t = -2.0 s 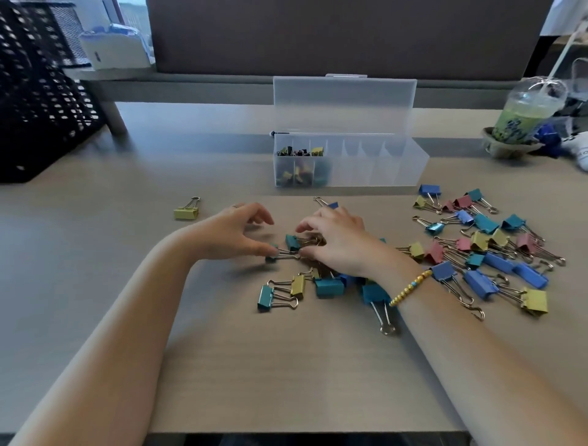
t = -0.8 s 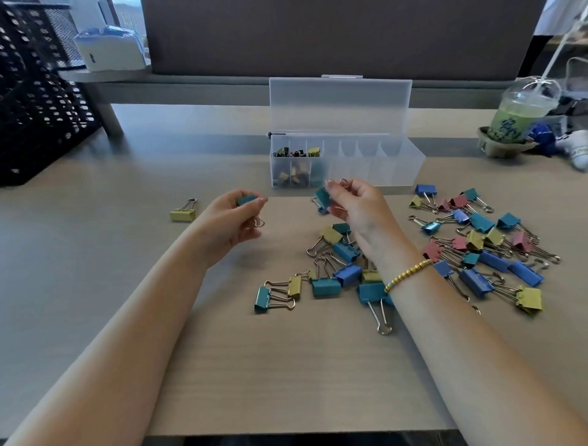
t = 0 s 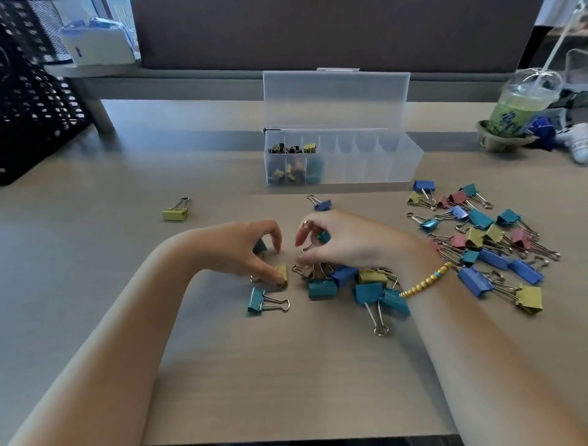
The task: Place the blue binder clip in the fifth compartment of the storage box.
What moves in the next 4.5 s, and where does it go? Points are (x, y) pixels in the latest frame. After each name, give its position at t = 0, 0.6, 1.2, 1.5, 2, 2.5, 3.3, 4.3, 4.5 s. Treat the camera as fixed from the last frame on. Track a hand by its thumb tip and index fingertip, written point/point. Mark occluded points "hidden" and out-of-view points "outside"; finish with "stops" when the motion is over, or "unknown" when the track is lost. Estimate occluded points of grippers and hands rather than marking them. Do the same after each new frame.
small teal binder clip: (260, 246) (271, 165) (279, 102) (289, 104) (287, 110) (287, 110) (316, 115) (312, 139) (312, 139)
small teal binder clip: (323, 236) (323, 189) (324, 140) (325, 123) (315, 133) (309, 147) (310, 140) hidden hidden
left hand: (288, 278)/(285, 248) (270, 180)/(276, 176) (281, 104)/(286, 106) (292, 104)/(294, 108) (288, 110)/(292, 114) (287, 110)/(291, 115) (309, 125)/(304, 112) (294, 157)/(307, 149) (308, 206)/(334, 192)
right hand: (290, 258)/(292, 247) (293, 198)/(300, 198) (319, 97)/(317, 111) (316, 106)/(316, 118) (316, 114)/(314, 124) (310, 140)/(306, 143) (316, 114)/(314, 114) (348, 150)/(334, 150) (341, 199)/(328, 195)

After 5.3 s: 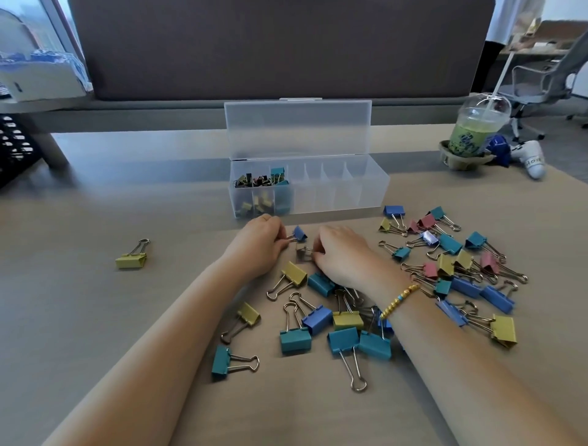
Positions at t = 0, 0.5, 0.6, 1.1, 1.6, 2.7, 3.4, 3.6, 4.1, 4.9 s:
small blue binder clip: (299, 235) (299, 245) (301, 244) (305, 243) (308, 243) (268, 145) (277, 152) (283, 159) (298, 160) (278, 171)
small teal binder clip: (311, 254) (314, 222) (317, 222) (304, 232) (309, 224) (275, 171) (276, 169) (276, 169) hidden hidden
left hand: (288, 237)/(283, 233) (293, 249)/(286, 246) (292, 245)/(288, 240) (293, 252)/(290, 231) (291, 241)/(298, 242) (256, 147)/(261, 152) (263, 147)/(266, 153) (272, 152)/(270, 156) (279, 176)/(282, 176) (273, 172)/(270, 174)
right hand: (311, 249)/(314, 242) (326, 226)/(313, 224) (329, 230)/(316, 226) (295, 244)/(299, 243) (302, 234)/(302, 241) (270, 176)/(277, 180) (286, 144)/(280, 147) (283, 147)/(277, 156) (296, 149)/(297, 150) (275, 168)/(277, 168)

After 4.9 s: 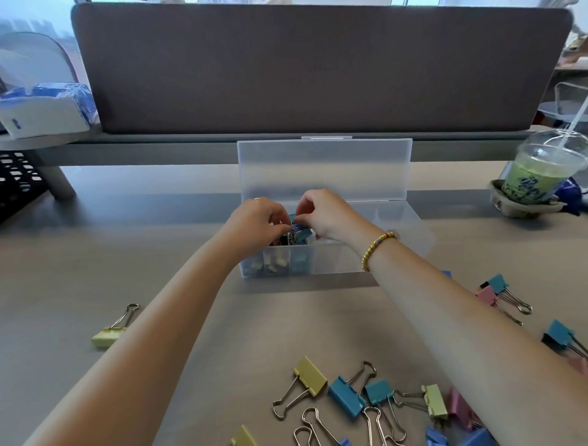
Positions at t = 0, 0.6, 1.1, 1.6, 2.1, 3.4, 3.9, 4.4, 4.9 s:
small yellow binder clip: (243, 438) (243, 438) (243, 438) (243, 438) (262, 402) (404, 319) hidden hidden hidden
small teal binder clip: outside outside outside outside (192, 437) hidden hidden hidden hidden
small teal binder clip: (379, 392) (379, 392) (379, 392) (379, 392) (379, 392) (379, 392) (379, 392) (379, 392) (356, 367)
small yellow binder clip: (435, 401) (435, 401) (435, 401) (435, 401) (435, 401) (435, 401) (435, 401) (435, 401) (409, 344)
large teal binder clip: (346, 397) (346, 397) (346, 397) hidden hidden (345, 393) (318, 385) hidden hidden
left hand: (290, 222)/(287, 223) (293, 233)/(291, 222) (275, 247)/(280, 252) outside/(230, 378) (221, 417)/(214, 358) (366, 378)/(362, 349) outside/(351, 368) (381, 403)/(399, 367) (370, 374)/(371, 353)
right hand: (293, 217)/(295, 216) (291, 224)/(300, 213) (309, 245)/(303, 247) (263, 403)/(257, 386) (241, 418)/(236, 368) (406, 292)/(391, 307) (401, 320)/(404, 323) (411, 366)/(400, 355) (406, 397)/(404, 379)

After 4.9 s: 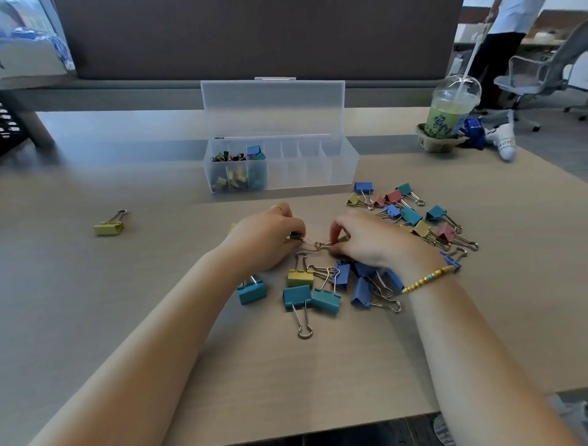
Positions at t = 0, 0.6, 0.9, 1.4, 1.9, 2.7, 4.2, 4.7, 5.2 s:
small teal binder clip: (295, 236) (257, 161) (235, 127) (236, 124) (238, 128) (234, 127) (234, 126) (233, 125) (265, 130)
small yellow binder clip: (326, 211) (305, 166) (293, 143) (273, 151) (271, 162) (273, 162) hidden hidden hidden
left hand: (302, 235)/(306, 228) (268, 159)/(272, 165) (243, 124)/(247, 127) (245, 121)/(248, 127) (247, 124)/(250, 130) (243, 126)/(248, 131) (242, 123)/(247, 128) (242, 122)/(247, 126) (260, 117)/(252, 122)
right hand: (326, 247)/(326, 239) (284, 162)/(276, 137) (293, 124)/(289, 139) (280, 141)/(277, 143) (270, 157)/(278, 157) (282, 129)/(276, 118) (277, 148)/(277, 151) (279, 145)/(271, 152) (274, 116)/(269, 119)

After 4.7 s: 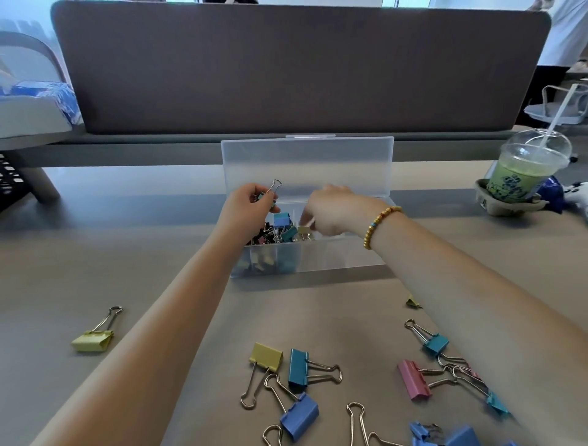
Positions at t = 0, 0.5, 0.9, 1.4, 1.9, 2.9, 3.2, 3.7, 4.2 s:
small teal binder clip: hidden hidden hidden (277, 209) (297, 211) hidden hidden hidden hidden
small teal binder clip: (259, 196) (299, 203) (305, 223) (307, 233) (307, 233) (307, 233) hidden hidden hidden
large blue binder clip: outside outside outside outside outside outside outside outside (407, 427)
left hand: (269, 190)/(275, 194) (293, 186)/(283, 191) (261, 200)/(267, 188) (274, 186)/(268, 171) (292, 183)/(289, 173) (297, 230)/(312, 228) (338, 286)/(345, 281) (418, 420)/(397, 356) (388, 435)/(386, 407)
right hand: (314, 215)/(302, 220) (311, 184)/(304, 187) (307, 204)/(302, 210) (312, 218)/(301, 221) (302, 203)/(298, 207) (336, 218)/(330, 228) (384, 279)/(374, 287) (429, 378)/(414, 370) (410, 416)/(391, 382)

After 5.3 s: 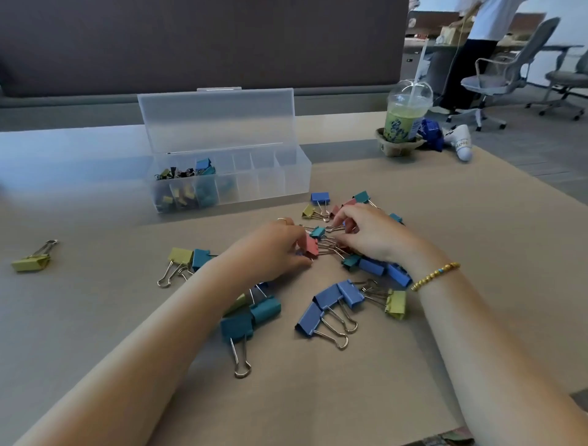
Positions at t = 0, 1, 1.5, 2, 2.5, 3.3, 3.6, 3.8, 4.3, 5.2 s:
small teal binder clip: (318, 233) hidden hidden hidden (308, 199) (218, 157) (219, 163) (221, 171) stops
small yellow binder clip: (309, 211) (309, 211) (309, 211) (309, 211) (282, 218) (191, 136) (194, 139) (194, 140) (220, 148) (228, 176)
left hand: (312, 256)/(309, 242) (236, 178)/(238, 177) (181, 162)/(176, 159) (277, 188)/(288, 180) (283, 215)/(286, 206) (190, 127)/(190, 125) (190, 129)/(188, 127) (190, 130)/(187, 128) (223, 136)/(208, 132) (198, 141)/(205, 142)
right hand: (330, 234)/(328, 224) (296, 217)/(305, 212) (301, 204)/(303, 200) (319, 189)/(318, 202) (307, 178)/(304, 182) (226, 149)/(226, 153) (225, 147)/(224, 155) (216, 165)/(231, 174) (217, 127)/(218, 129) (229, 148)/(226, 151)

